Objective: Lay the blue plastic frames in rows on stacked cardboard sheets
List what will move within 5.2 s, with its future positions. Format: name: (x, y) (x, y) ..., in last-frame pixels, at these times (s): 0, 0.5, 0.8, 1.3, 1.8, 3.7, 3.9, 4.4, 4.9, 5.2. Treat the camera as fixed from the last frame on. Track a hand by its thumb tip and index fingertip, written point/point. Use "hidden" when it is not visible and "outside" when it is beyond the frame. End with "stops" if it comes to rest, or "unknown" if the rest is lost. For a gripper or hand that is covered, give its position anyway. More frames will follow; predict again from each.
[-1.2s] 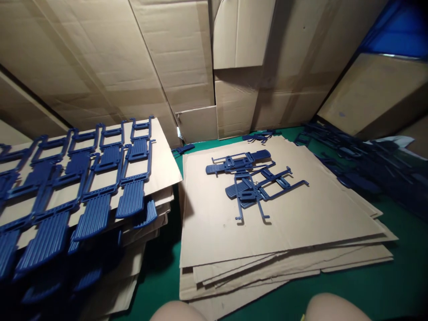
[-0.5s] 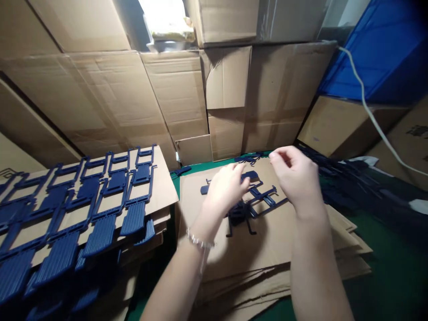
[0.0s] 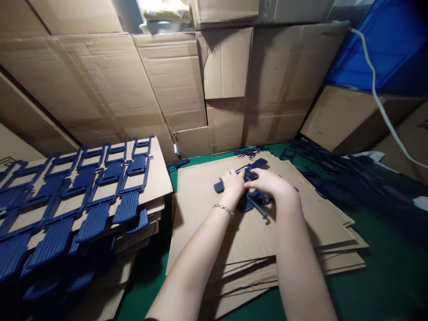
blue plastic frame with ribbed paddle: (238, 178) (224, 175) (210, 171) (215, 187) (233, 179) (201, 195) (196, 192) (194, 186) (192, 178) (192, 178)
blue plastic frame with ribbed paddle: (249, 170) (230, 160) (213, 150) (211, 167) (194, 147) (144, 158) (151, 158) (177, 171) (198, 188) (209, 196)
bunch of tangled blue plastic frames: (255, 200) (273, 195) (264, 192) stops
right hand: (246, 186)/(247, 176) (261, 165)/(262, 158) (238, 166)/(241, 146) (235, 180)/(230, 175) (253, 149)/(253, 153) (211, 224)/(207, 224) (196, 229)/(195, 220) unknown

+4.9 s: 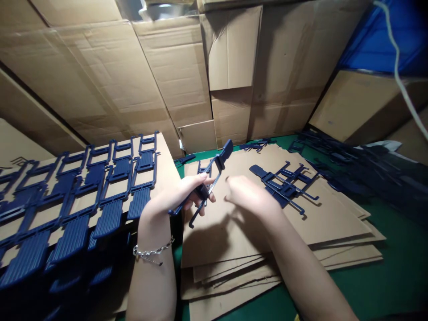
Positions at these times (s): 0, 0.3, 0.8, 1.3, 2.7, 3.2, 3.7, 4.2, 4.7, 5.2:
blue plastic frame with ribbed paddle: (203, 170) (203, 170) (203, 176) (194, 177) (197, 178) stops
blue plastic frame with ribbed paddle: (208, 182) (217, 191) (242, 162) (220, 175) (213, 174) stops
bunch of tangled blue plastic frames: (284, 185) (284, 185) (284, 185) (284, 185) (282, 183) (283, 183) (277, 165) (236, 174) (232, 189) (238, 218)
left hand: (211, 174)/(219, 182) (217, 174)/(236, 191) (217, 194)/(215, 188) (207, 195)/(202, 182) (231, 196)/(230, 191) (232, 196)/(230, 190) (242, 188)/(238, 179) (245, 170)/(244, 161) (241, 185)/(237, 191) (256, 208)/(243, 211)
right hand: (234, 189)/(230, 177) (257, 170)/(244, 160) (254, 170)/(257, 173) (223, 201)/(224, 183) (284, 175)/(299, 165) (283, 178)/(296, 173) (284, 162)/(283, 165) (241, 165)/(233, 161) (254, 149)/(263, 149) (252, 164)/(249, 160)

